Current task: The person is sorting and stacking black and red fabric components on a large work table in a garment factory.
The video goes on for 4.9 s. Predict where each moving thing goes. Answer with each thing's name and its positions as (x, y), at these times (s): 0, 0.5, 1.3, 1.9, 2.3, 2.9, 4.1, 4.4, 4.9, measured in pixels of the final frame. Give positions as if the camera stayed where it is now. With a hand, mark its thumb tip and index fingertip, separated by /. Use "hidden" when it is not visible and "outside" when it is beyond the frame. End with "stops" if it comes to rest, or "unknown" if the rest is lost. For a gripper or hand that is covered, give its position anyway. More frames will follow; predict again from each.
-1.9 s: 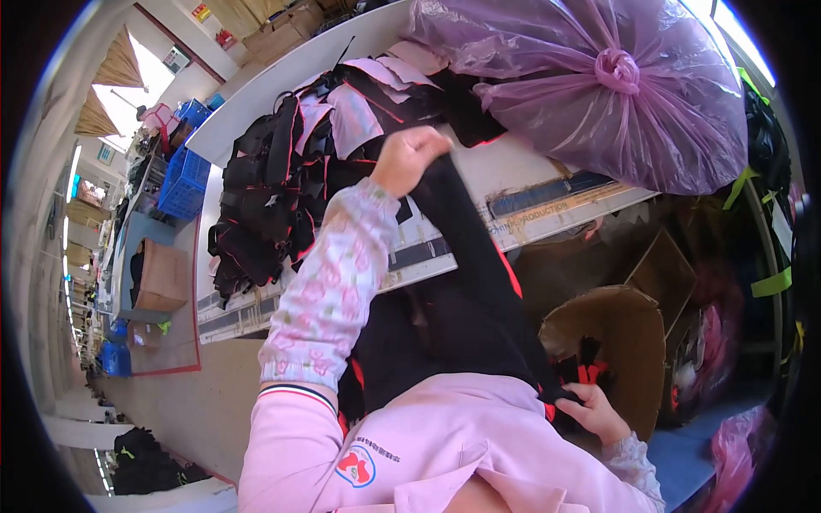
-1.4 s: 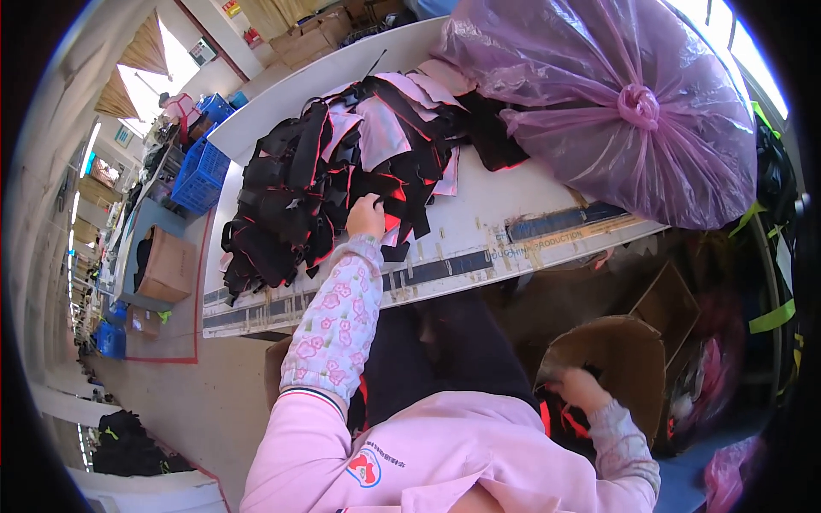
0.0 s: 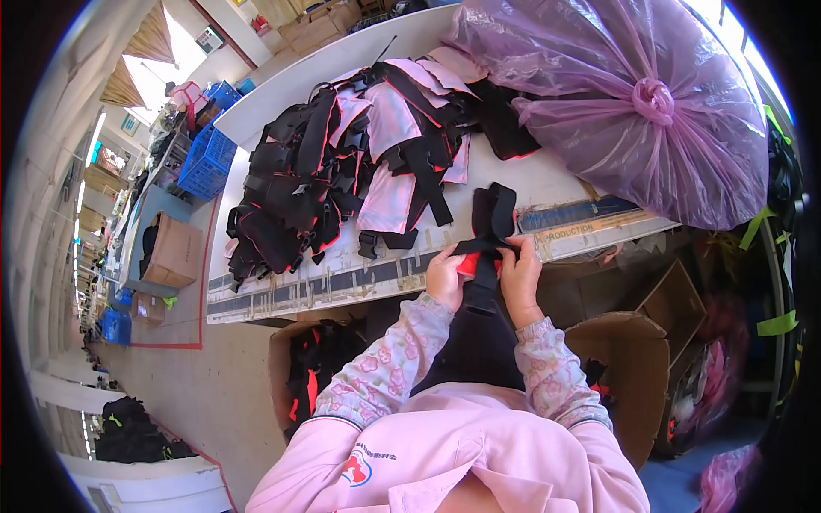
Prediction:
black and red padded strap piece: (486, 244) (489, 251) (488, 253) (493, 249) (495, 251) (492, 233) (456, 220) (459, 269) (568, 400)
left hand: (464, 254)/(470, 243) (480, 268)/(483, 261) (448, 251)/(485, 247) (459, 251)/(481, 245) (449, 245)/(480, 244) (455, 221)/(454, 220) (439, 135)/(425, 152) (395, 115)/(382, 138) (402, 206)/(384, 197)
right hand: (507, 248)/(509, 242) (514, 244)/(511, 230) (524, 246)/(520, 244) (541, 235)/(524, 229) (548, 228)/(530, 235) (495, 265)/(502, 246) (484, 329)/(482, 337) (526, 387)/(524, 386) (561, 458)/(564, 447)

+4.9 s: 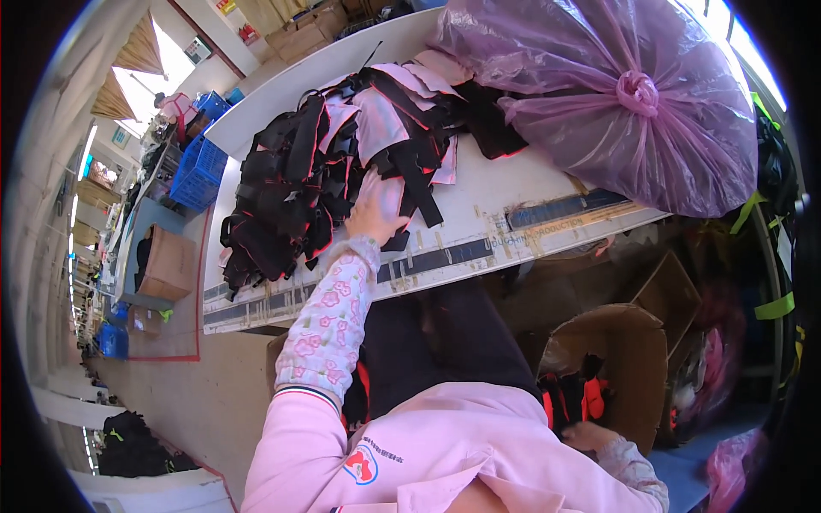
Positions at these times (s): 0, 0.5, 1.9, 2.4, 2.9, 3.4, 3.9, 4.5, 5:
black, red and pink padded strap piece: (387, 203) (436, 231) (484, 254) (475, 271) (499, 250) (487, 256) (478, 256) (488, 267) (464, 265)
left hand: (394, 209)/(376, 200) (399, 233)/(409, 228) (459, 276)/(461, 267) (459, 274)/(478, 274) (466, 266)/(478, 268) (432, 257)/(460, 259) (435, 249)/(469, 249) (477, 248)/(486, 255) (464, 240)/(465, 248)
right hand: (564, 453)/(566, 442) (483, 286)/(485, 249) (496, 265)/(491, 257) (498, 270)/(502, 270) (535, 238)/(522, 239) (528, 253)/(527, 258) (525, 249)/(507, 254) (487, 291)/(503, 254) (468, 287)/(483, 250)

